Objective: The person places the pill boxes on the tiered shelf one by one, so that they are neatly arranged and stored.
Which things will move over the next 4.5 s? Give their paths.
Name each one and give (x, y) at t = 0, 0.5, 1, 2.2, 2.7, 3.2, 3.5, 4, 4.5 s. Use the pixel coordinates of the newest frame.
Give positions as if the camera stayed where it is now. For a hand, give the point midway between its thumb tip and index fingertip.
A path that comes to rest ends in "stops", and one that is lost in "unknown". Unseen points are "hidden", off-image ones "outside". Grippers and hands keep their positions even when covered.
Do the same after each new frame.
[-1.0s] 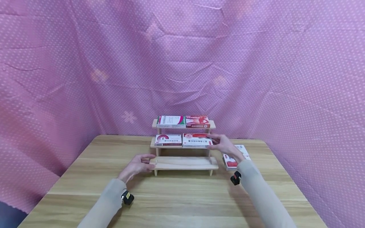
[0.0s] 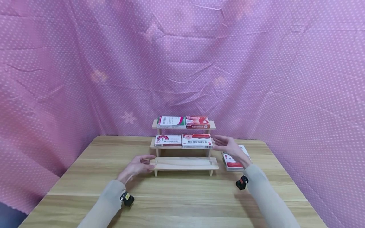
red and white pill box: (236, 163) (236, 163) (236, 163) (239, 164) (237, 166) (236, 163) (232, 164) (219, 166) (207, 165)
right hand: (211, 142) (223, 147) (235, 154) (241, 162) (240, 167) (242, 166) (239, 166) (225, 167) (214, 166)

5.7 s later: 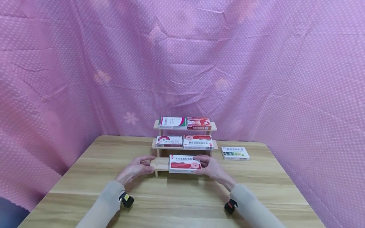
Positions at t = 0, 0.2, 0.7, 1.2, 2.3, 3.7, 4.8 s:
red and white pill box: (185, 164) (180, 163) (172, 162) (169, 162) stops
right hand: (191, 165) (186, 163) (178, 162) (174, 162) (176, 161) (215, 155) (237, 157)

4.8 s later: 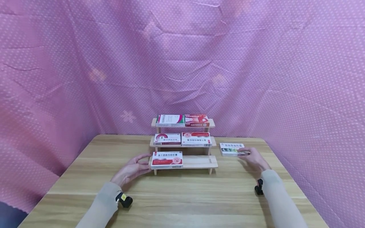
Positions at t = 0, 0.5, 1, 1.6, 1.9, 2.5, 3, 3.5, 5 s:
white pill box with green pictures: (233, 149) (234, 153) (233, 154) (232, 157) (233, 156) (232, 156) (229, 158) (218, 160) hidden
right hand: (236, 153) (236, 154) (235, 158) (235, 161) (235, 160) (236, 160) (234, 162) (225, 163) unknown

